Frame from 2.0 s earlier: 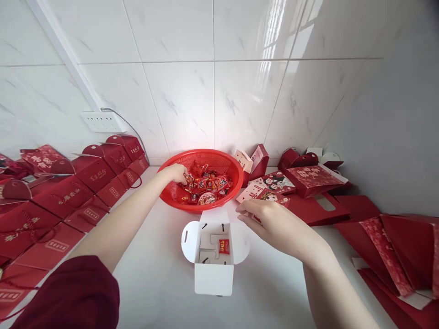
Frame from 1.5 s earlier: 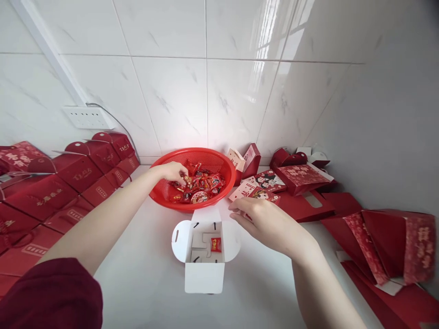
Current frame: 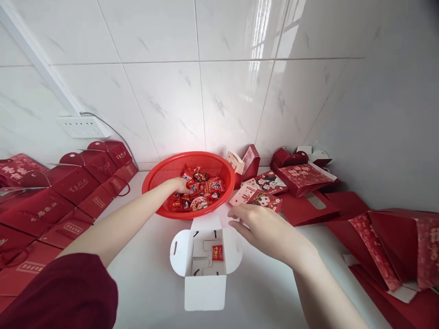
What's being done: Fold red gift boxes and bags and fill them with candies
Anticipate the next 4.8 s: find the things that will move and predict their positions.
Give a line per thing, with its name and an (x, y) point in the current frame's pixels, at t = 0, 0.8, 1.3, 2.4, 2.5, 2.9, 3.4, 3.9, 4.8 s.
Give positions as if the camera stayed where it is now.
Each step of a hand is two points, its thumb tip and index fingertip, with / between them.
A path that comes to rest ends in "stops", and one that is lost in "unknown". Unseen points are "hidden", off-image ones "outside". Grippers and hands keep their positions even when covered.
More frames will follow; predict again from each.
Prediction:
red jujube snack packet: hidden hidden hidden hidden hidden (213, 191) (212, 179) (216, 207) (213, 210)
left hand: (189, 191)/(187, 188) (201, 198)/(197, 197) (188, 179)/(187, 175) (201, 195)/(206, 187) (200, 190)/(200, 187) (215, 192)/(212, 190) (213, 184)/(210, 181) (217, 212)/(217, 207) (217, 226)/(214, 222)
right hand: (234, 219)/(234, 224) (235, 221)/(233, 224) (236, 219)/(236, 224) (238, 215)/(240, 221) (239, 214)/(241, 221) (238, 214)/(242, 222) (230, 195)/(227, 189) (216, 211)/(217, 210) (214, 211)/(217, 214)

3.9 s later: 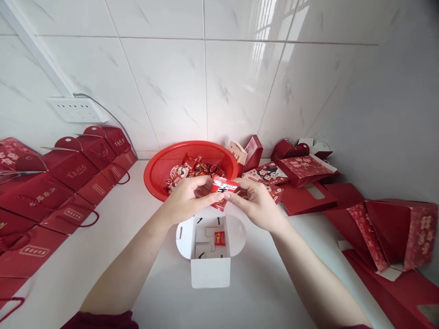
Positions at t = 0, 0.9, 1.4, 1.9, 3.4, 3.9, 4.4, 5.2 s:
red jujube snack packet: (222, 192) (218, 195) (220, 199) (209, 238) (205, 242) stops
left hand: (224, 197)/(223, 193) (223, 210)/(218, 207) (219, 212)/(211, 210) (190, 188)/(192, 184) (194, 210)/(194, 211) (191, 206)/(197, 212) (191, 205)/(195, 213) (192, 205)/(193, 215)
right hand: (223, 195)/(223, 195) (221, 195)/(222, 199) (221, 197)/(221, 198) (211, 236)/(208, 229) (219, 176)/(220, 175) (208, 180)/(207, 175) (206, 186)/(204, 182) (207, 183)/(208, 180)

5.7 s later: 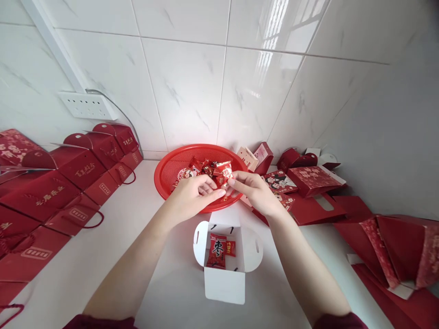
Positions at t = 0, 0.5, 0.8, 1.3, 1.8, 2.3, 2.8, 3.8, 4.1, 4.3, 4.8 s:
small red and white wrapped candy: (223, 174) (231, 185) (230, 184) (231, 179) (228, 182) (225, 179) (229, 186) (232, 190) (237, 190) (241, 200) (229, 265)
left hand: (226, 191)/(219, 193) (233, 187)/(234, 191) (232, 186)/(237, 189) (230, 181)/(237, 173) (225, 177)/(233, 181) (230, 186)/(234, 178) (234, 192)/(237, 184) (229, 199)/(225, 202) (234, 199)/(232, 201) (231, 194)/(229, 191) (226, 198)/(226, 199)
right hand: (227, 179)/(223, 186) (233, 192)/(234, 204) (233, 192)/(236, 206) (238, 193)/(238, 200) (239, 199)/(230, 208) (237, 197)/(230, 203) (241, 190)/(239, 191) (233, 199)/(236, 183) (240, 200)/(238, 182) (248, 206)/(241, 190) (242, 223)/(231, 227)

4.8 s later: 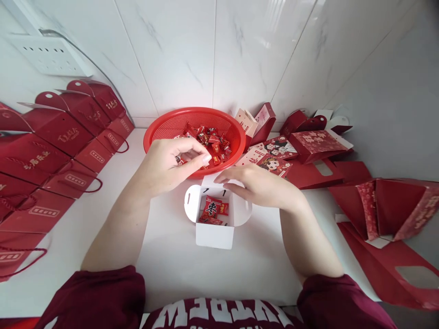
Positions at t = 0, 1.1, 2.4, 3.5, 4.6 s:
red gift box with white lining and cord handles: (216, 212) (220, 223) (215, 212) (211, 212) (138, 190)
left hand: (208, 157)/(208, 159) (205, 213)/(215, 200) (208, 227)/(218, 206) (219, 228)/(214, 191) (139, 191)/(137, 171)
right hand: (227, 184)/(216, 188) (256, 209)/(254, 193) (225, 234)/(214, 214) (239, 218)/(231, 211) (242, 215)/(232, 212)

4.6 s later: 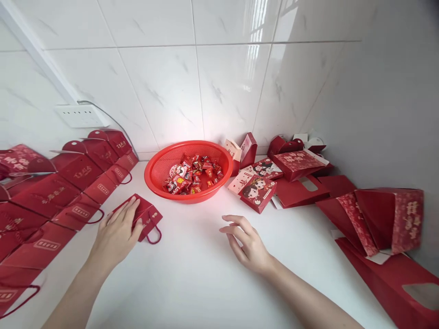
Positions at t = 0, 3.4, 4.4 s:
red gift box with white lining and cord handles: (139, 218) (175, 249) (218, 220)
left hand: (140, 219)/(140, 200) (141, 260)/(174, 198) (206, 248)/(195, 188)
right hand: (233, 236)/(222, 233) (223, 254)/(207, 225) (223, 248)/(249, 213)

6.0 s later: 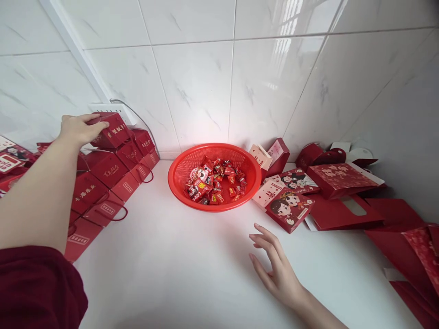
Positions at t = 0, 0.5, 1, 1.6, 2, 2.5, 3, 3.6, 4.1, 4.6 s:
red gift box with white lining and cord handles: (106, 130) (114, 135) (103, 132) stops
red gift box with gold emblem and rounded flaps: (312, 154) (312, 154) (312, 154) (317, 151) (314, 165) (307, 194) (230, 256) (231, 247) (236, 253) (238, 246)
right hand: (257, 256)/(250, 237) (256, 257)/(249, 239) (272, 233)/(265, 219) (315, 132)/(317, 129) unknown

